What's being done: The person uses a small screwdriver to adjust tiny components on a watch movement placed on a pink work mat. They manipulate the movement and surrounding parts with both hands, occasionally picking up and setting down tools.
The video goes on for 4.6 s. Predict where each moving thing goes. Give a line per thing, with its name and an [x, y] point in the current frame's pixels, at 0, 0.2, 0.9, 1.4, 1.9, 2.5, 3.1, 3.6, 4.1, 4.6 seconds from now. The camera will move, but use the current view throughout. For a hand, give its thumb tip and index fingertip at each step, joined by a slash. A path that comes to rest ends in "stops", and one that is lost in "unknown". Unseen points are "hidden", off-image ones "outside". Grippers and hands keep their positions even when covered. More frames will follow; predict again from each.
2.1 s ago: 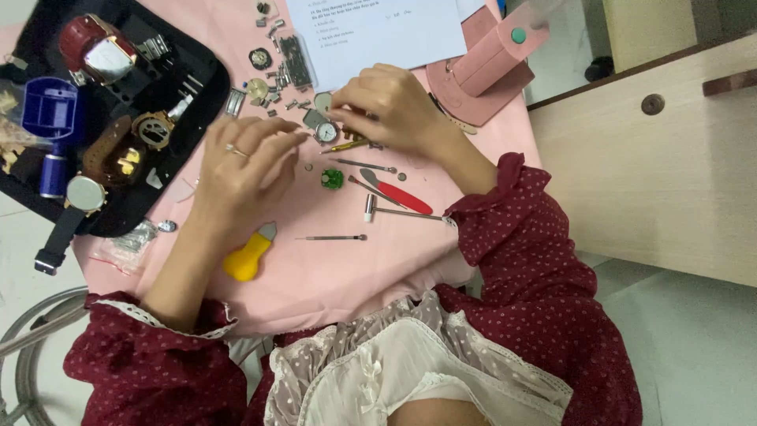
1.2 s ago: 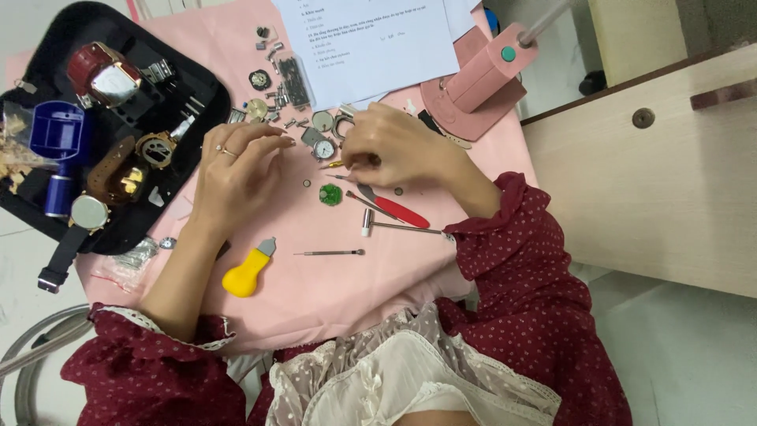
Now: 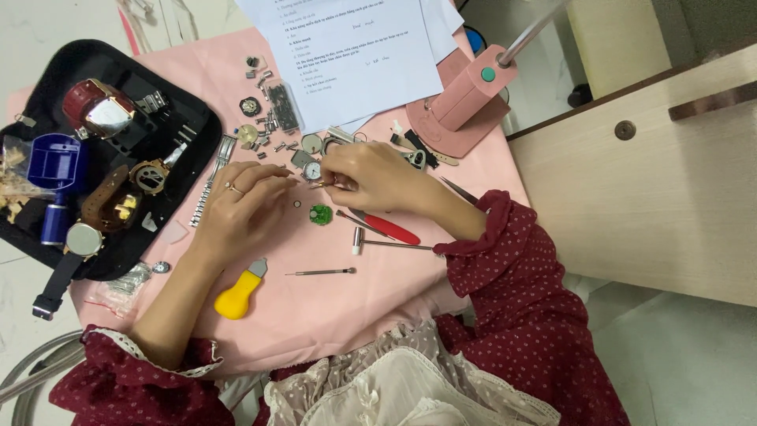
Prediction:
small steel precision screwdriver: [329, 183] [329, 182] [314, 192] [308, 178] hidden hidden [361, 201] stops
small steel precision screwdriver: [322, 271] [322, 271] [322, 271] [322, 271] [322, 271] [322, 271] [316, 290] [317, 291] [306, 272] [293, 261]
right hand: [332, 189]/[337, 185] [321, 181]/[321, 175] [306, 171]/[292, 160] [309, 177]/[293, 161] [352, 193]/[317, 164] [314, 229]/[309, 215] [321, 295]/[314, 288] [317, 295]/[314, 289] [302, 277]/[280, 275] [304, 270]/[287, 274]

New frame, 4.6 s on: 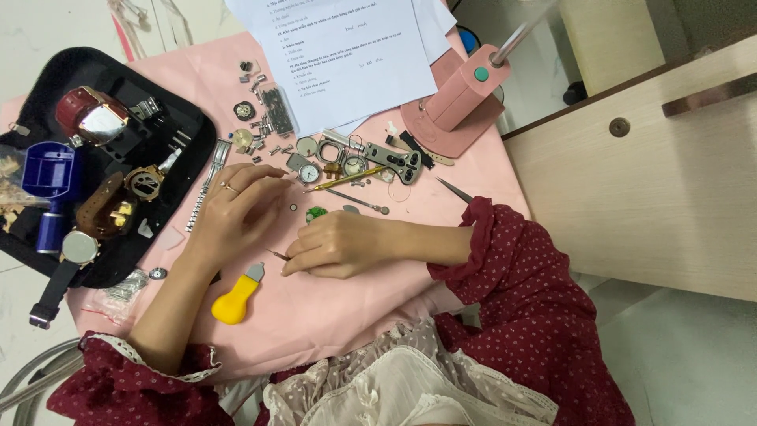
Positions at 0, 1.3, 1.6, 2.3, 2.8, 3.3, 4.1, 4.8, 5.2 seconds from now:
small steel precision screwdriver: [290, 260] [290, 248] [291, 250] [291, 250] [291, 250] [292, 252] [290, 250] [290, 249] [287, 241]
right hand: [301, 269]/[284, 273] [295, 269]/[292, 255] [296, 267]/[291, 254] [293, 271]/[292, 255] [294, 270]/[289, 255] [294, 268]/[289, 254] [291, 268]/[285, 254] [290, 268]/[284, 254] [287, 257]/[276, 246]

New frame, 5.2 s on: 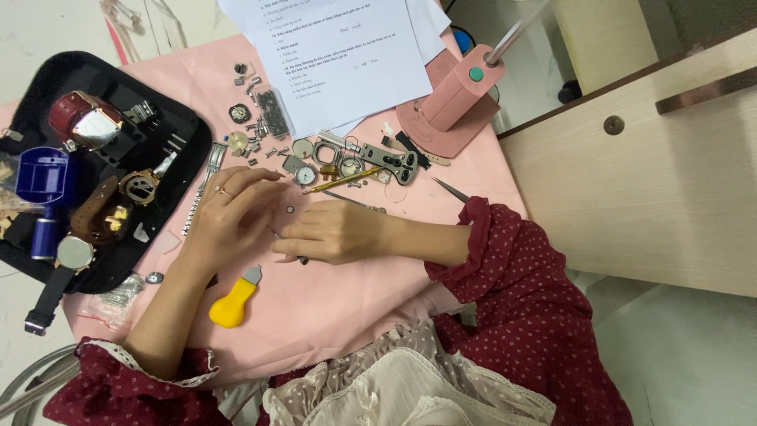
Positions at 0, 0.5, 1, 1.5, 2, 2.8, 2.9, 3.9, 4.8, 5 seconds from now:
small steel precision screwdriver: [284, 241] [294, 247] [301, 245] [299, 232] [314, 178] [313, 185] [313, 185] [310, 198] stops
left hand: [272, 204]/[283, 187] [274, 201]/[286, 188] [277, 203]/[288, 189] [279, 203]/[288, 188] [283, 229]/[297, 215] [290, 234]/[302, 220] stops
right hand: [284, 257]/[273, 247] [283, 252]/[274, 242] [284, 243]/[274, 234] [284, 240]/[271, 230] [305, 185]/[300, 182] [301, 197]/[300, 192] [301, 198]/[301, 192] [304, 208]/[303, 194] stops

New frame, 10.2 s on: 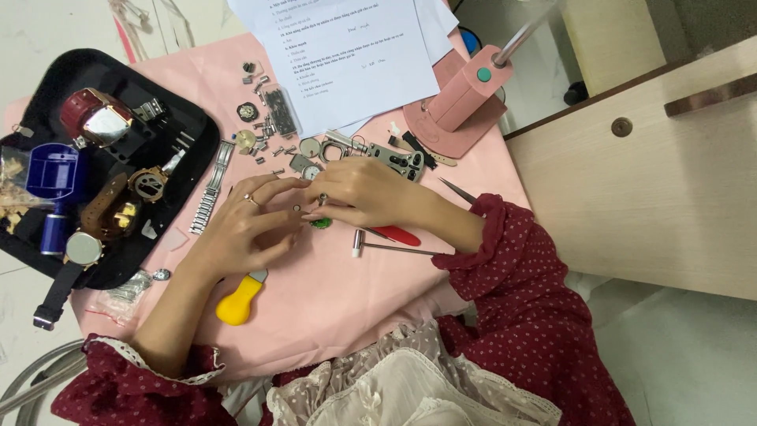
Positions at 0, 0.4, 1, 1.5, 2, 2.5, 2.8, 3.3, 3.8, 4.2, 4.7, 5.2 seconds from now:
small steel precision screwdriver: [322, 200] [323, 198] [329, 194] [335, 189] [332, 197] [332, 199] [332, 200] [331, 205] [331, 201] [326, 203] [332, 209] [331, 208]
right hand: [313, 211]/[311, 199] [313, 209]/[313, 198] [315, 206]/[313, 199] [324, 204]/[326, 198] [324, 211]/[327, 205] [325, 210]/[323, 206] [324, 213]/[322, 206] [326, 214]/[324, 202] [326, 216]/[320, 203] [325, 215]/[316, 202] [323, 218]/[331, 210] [325, 214]/[328, 210]

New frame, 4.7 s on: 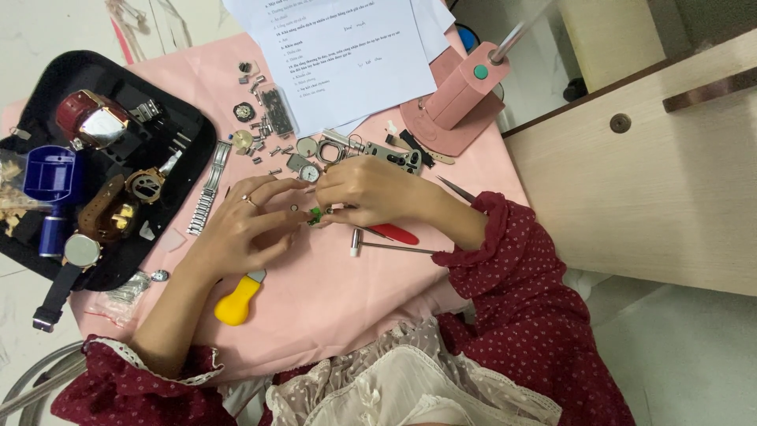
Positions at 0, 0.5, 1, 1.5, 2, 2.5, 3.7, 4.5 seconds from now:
left hand: [294, 237]/[307, 220] [292, 236]/[306, 219] [235, 198]/[245, 228] [205, 194]/[229, 164] [199, 177]/[199, 172] [196, 189]/[224, 209] [106, 325]/[153, 341] [311, 209]/[243, 147]

